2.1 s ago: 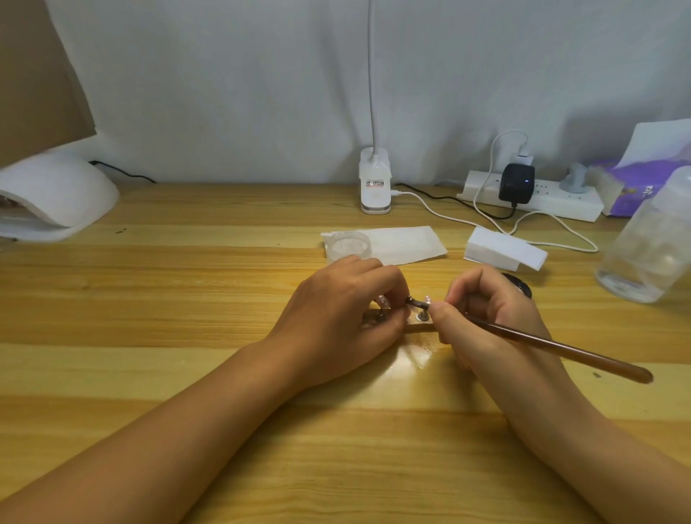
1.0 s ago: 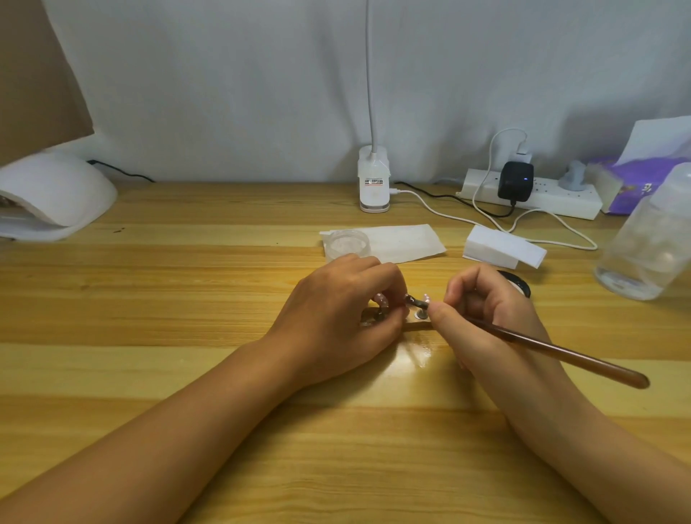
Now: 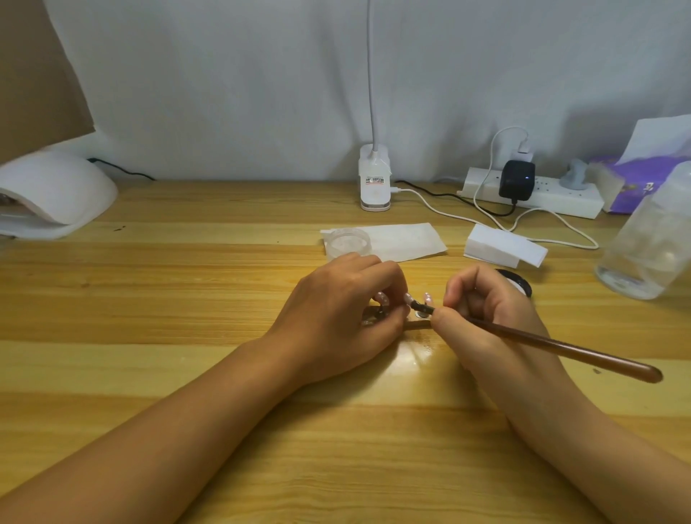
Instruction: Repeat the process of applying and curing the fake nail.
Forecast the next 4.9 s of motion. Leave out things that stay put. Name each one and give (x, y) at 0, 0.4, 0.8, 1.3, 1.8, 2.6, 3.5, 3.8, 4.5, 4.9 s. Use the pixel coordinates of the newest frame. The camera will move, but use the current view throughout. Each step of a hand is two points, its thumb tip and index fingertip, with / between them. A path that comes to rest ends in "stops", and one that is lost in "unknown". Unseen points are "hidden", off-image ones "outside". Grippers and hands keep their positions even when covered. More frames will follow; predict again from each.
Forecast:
brown-handled nail brush: (536, 340) (528, 336) (535, 340) (533, 339) (538, 340) (530, 338) (555, 338) (564, 330) (540, 330) (507, 298)
small frosted gel jar: (348, 245) (348, 245) (348, 245) (348, 245) (348, 245) (348, 245) (348, 245) (348, 245) (348, 257) (359, 257)
left hand: (407, 308)/(405, 300) (406, 308)/(401, 300) (406, 307)/(404, 300) (406, 306)/(404, 300) (406, 307)/(403, 299) (406, 307)/(404, 299) (405, 306)/(404, 300) (403, 304)/(402, 297) (338, 251)/(321, 224) (372, 268)/(349, 237)
right hand: (418, 308)/(440, 306) (422, 301)/(435, 300) (419, 313)/(434, 306) (429, 294)/(433, 292) (424, 298)/(445, 305) (423, 301)/(440, 309) (440, 303)/(459, 306) (456, 275)/(477, 290) (444, 275)/(456, 279) (465, 272)/(450, 248)

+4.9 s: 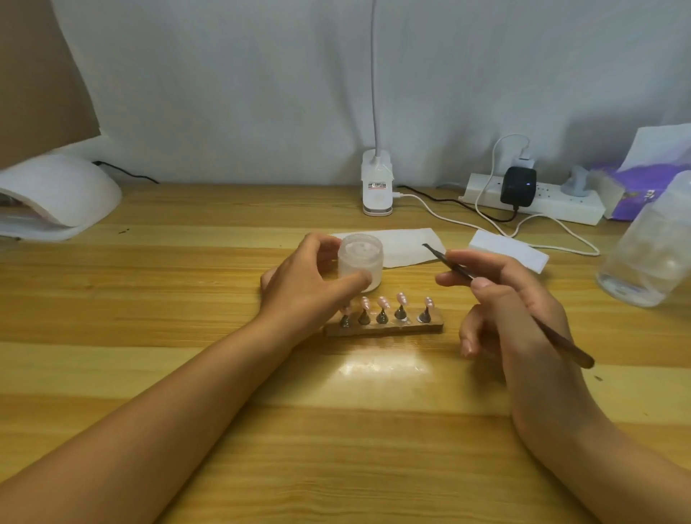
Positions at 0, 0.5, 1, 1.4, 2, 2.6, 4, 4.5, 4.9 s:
brown-handled nail brush: (509, 305) (473, 303) (466, 308) (470, 311) (493, 312) (543, 313) (564, 324) (564, 328) (558, 328)
small frosted gel jar: (361, 261) (344, 232) (392, 255) (398, 262) (394, 261) (347, 243) (351, 258) stops
left hand: (374, 273)/(351, 242) (364, 247)/(330, 219) (408, 289)/(377, 230) (411, 296)/(385, 236) (413, 295)/(382, 235) (367, 245)/(334, 224) (370, 262)/(340, 235) stops
right hand: (467, 278)/(452, 254) (440, 298)/(440, 264) (432, 300)/(441, 285) (439, 303)/(441, 287) (467, 292)/(459, 282) (488, 256)/(464, 266) (451, 289)/(473, 303) (447, 299)/(470, 310) (448, 283)/(465, 299)

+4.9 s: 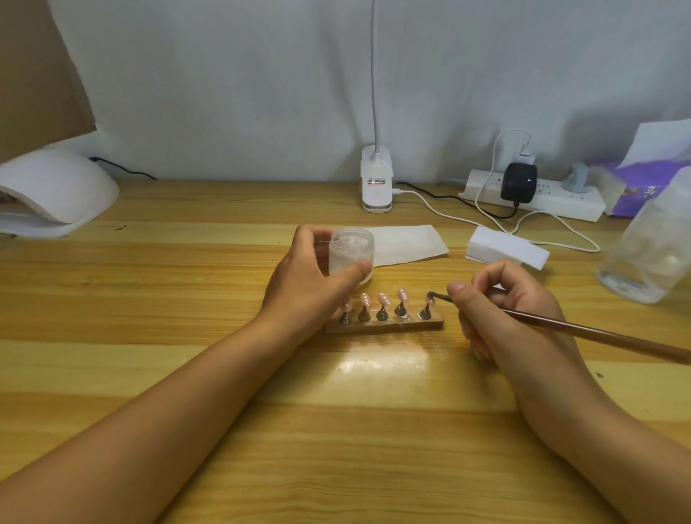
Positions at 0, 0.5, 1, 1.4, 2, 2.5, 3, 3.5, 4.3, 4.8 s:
right hand: (450, 279)/(467, 296) (455, 293)/(473, 307) (445, 289)/(464, 303) (452, 285)/(473, 298) (452, 290)/(473, 305) (450, 295)/(474, 309) (446, 290)/(468, 304) (452, 280)/(471, 296) (454, 283)/(475, 298) (449, 292)/(470, 307)

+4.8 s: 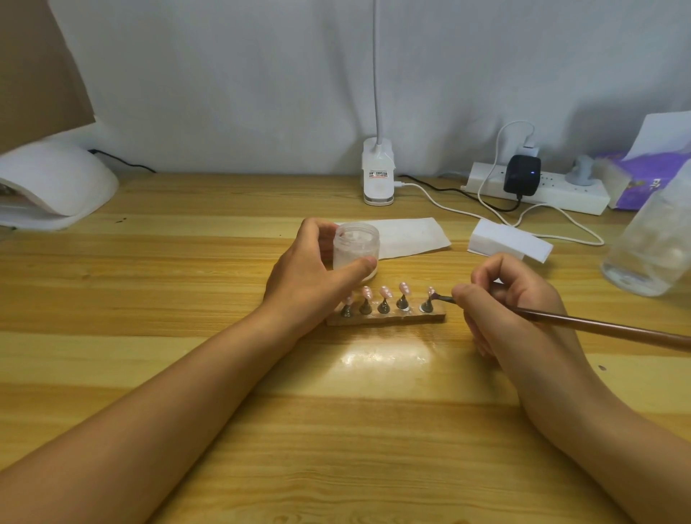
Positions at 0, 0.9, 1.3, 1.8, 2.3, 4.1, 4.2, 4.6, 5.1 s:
brown-handled nail brush: (566, 321) (561, 325) (567, 319) (567, 320) (570, 322) hidden (435, 369) (438, 373) (457, 356)
small frosted gel jar: (356, 250) (357, 250) (356, 250) (357, 250) (355, 248) (347, 241) stops
left hand: (377, 258)/(343, 227) (382, 259)/(349, 230) (381, 259)/(346, 230) (382, 258)/(347, 229) (375, 255)/(343, 227) (366, 250)/(337, 220) stops
right hand: (451, 284)/(473, 299) (450, 271)/(470, 289) (454, 282)/(475, 296) (456, 278)/(475, 292) (468, 253)/(467, 275) unknown

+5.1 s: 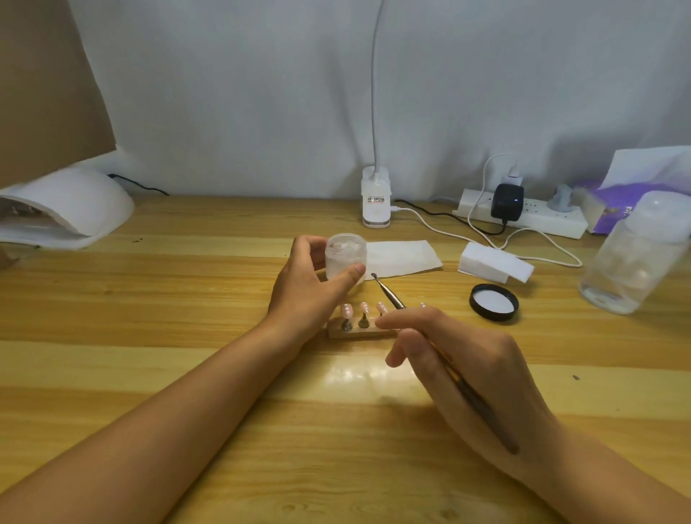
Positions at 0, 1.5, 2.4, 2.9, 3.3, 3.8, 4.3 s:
brown-handled nail brush: (445, 363) (512, 289) (455, 320) (461, 324) (462, 318) (471, 346) (462, 364)
small frosted gel jar: (345, 257) (346, 246) (398, 282) (395, 276) (394, 273) (328, 242) (331, 252)
left hand: (363, 264)/(334, 241) (372, 258)/(331, 214) (428, 312)/(393, 241) (422, 310)/(388, 239) (418, 304)/(382, 243) (349, 242)/(311, 223) (350, 251)/(310, 232)
right hand: (403, 329)/(378, 318) (484, 276)/(469, 261) (423, 316)/(408, 291) (427, 316)/(413, 285) (434, 310)/(414, 281) (429, 314)/(430, 294) (417, 343)/(411, 334)

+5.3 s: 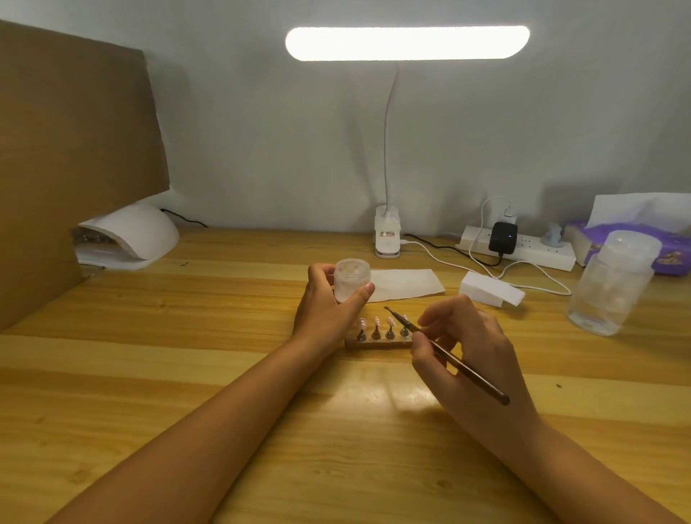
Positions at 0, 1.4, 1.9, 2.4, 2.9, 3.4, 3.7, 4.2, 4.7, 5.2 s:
brown-handled nail brush: (447, 355) (424, 372) (419, 369) (464, 329) (482, 319) (480, 300) (486, 295) (466, 317) (453, 319) (459, 327)
small frosted gel jar: (352, 280) (355, 284) (355, 285) (356, 285) (361, 275) (414, 310) (412, 307) (414, 318) (410, 311) (419, 322)
black jar lid with white liner: (469, 323) (469, 323) (469, 323) (469, 323) (469, 324) (457, 307) (458, 308) (438, 309) (425, 296) (434, 304)
left hand: (370, 282)/(337, 265) (375, 289)/(342, 268) (376, 289)/(344, 269) (376, 287)/(345, 270) (382, 282)/(350, 258) (429, 334)/(406, 282) (428, 332)/(406, 279) (437, 343)/(418, 289) (436, 321)/(417, 288) (446, 336)/(420, 302)
right hand: (410, 339)/(417, 326) (391, 363)/(393, 355) (387, 363)/(387, 353) (438, 307)/(429, 289) (446, 335)/(472, 293) (430, 331)/(469, 273) (433, 328)/(469, 267) (425, 321)/(436, 286) (422, 355)/(422, 281) (410, 357)/(427, 289)

